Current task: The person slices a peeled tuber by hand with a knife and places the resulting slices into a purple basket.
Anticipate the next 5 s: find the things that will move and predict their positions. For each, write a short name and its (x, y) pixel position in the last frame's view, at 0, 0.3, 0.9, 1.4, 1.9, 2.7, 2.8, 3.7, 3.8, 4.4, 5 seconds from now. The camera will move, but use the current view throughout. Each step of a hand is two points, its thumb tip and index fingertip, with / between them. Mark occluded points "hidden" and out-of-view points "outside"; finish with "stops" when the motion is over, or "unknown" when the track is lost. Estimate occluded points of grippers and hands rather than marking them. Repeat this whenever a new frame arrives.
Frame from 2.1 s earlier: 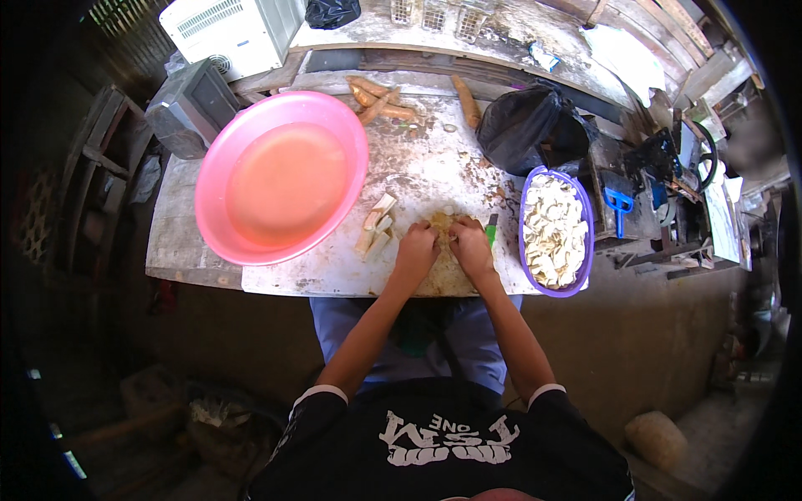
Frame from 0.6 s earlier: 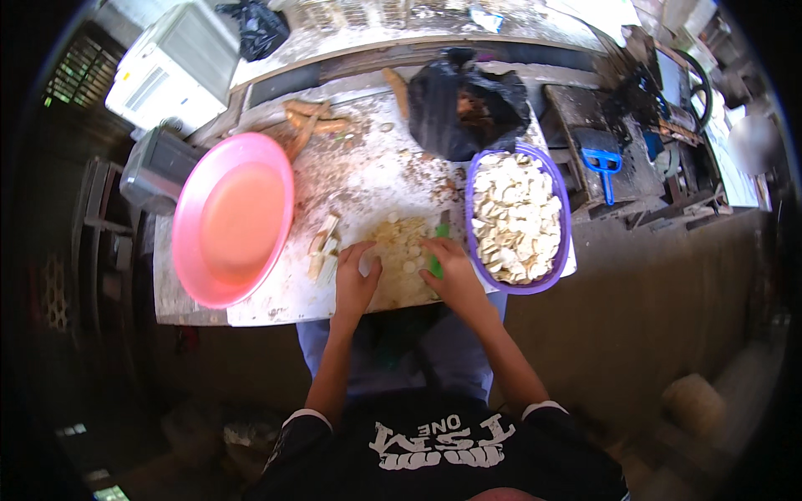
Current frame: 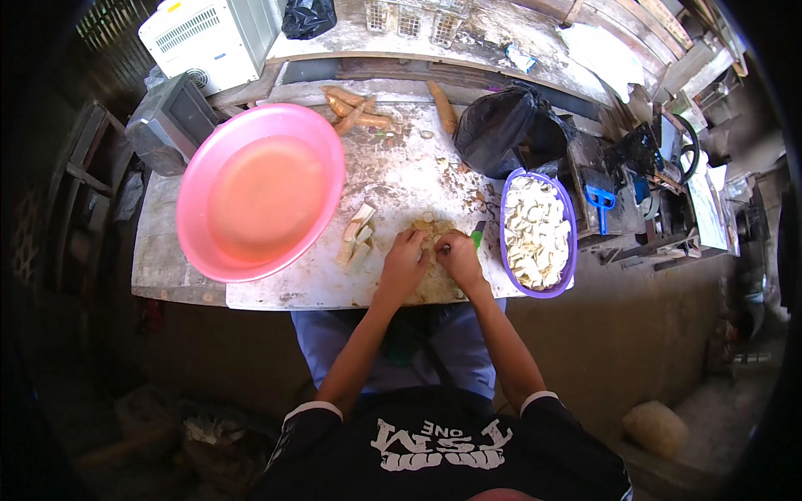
handful of tuber slices: (437, 247) (461, 246) (470, 250) (485, 261) hidden hidden hidden hidden hidden hidden hidden
handful of tuber slices: hidden hidden hidden hidden (405, 238) (429, 254) (452, 251) (458, 257) (473, 256) (472, 264) hidden
left hand: (428, 258)/(427, 239) (427, 254)/(428, 238) (415, 249)/(414, 242) (466, 255)/(471, 246) (375, 269)/(373, 246) (414, 256)/(415, 243) (419, 249)/(421, 237) (431, 249)/(431, 241) (457, 251)/(456, 240) (455, 265)/(459, 251) (398, 266)/(395, 251)
right hand: (440, 257)/(440, 252) (452, 250)/(454, 246) (462, 259)/(465, 251) (501, 272)/(503, 255) (414, 278)/(420, 245) (438, 266)/(437, 259) (447, 260)/(445, 252) (458, 267)/(458, 254) (476, 264)/(478, 254) (471, 269)/(475, 257) (439, 272)/(432, 265)

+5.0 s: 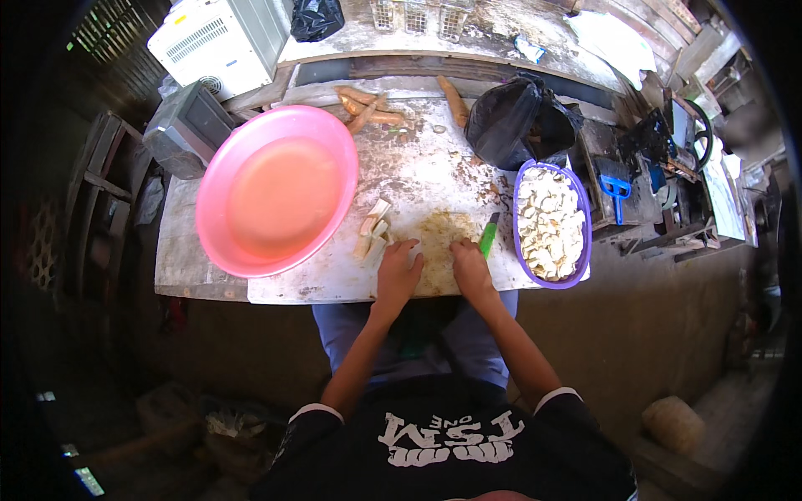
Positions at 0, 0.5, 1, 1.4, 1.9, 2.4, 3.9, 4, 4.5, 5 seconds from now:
green-handled knife: (487, 238) (487, 238) (487, 238) (487, 238) (487, 238) (487, 238) (424, 248) stops
peeled tuber piece: (375, 252) (375, 252) (375, 252) (375, 252) (383, 234) (389, 221) (410, 240) stops
handful of tuber slices: (451, 245) (453, 253) (506, 245) (498, 251) hidden hidden hidden hidden hidden hidden
left hand: (418, 260)/(415, 246) (413, 250)/(408, 248) (475, 250)/(478, 238) (478, 256)/(483, 245) (371, 255)/(361, 234) (408, 231)/(400, 218) (415, 253)/(414, 242) stops
right hand: (459, 266)/(452, 259) (456, 261)/(452, 253) (504, 257)/(506, 248) (510, 260)/(512, 251) (420, 249)/(422, 233) (425, 232)/(423, 212) (427, 281)/(433, 258) (428, 282)/(434, 259) (425, 276)/(432, 264) (425, 272)/(432, 269)

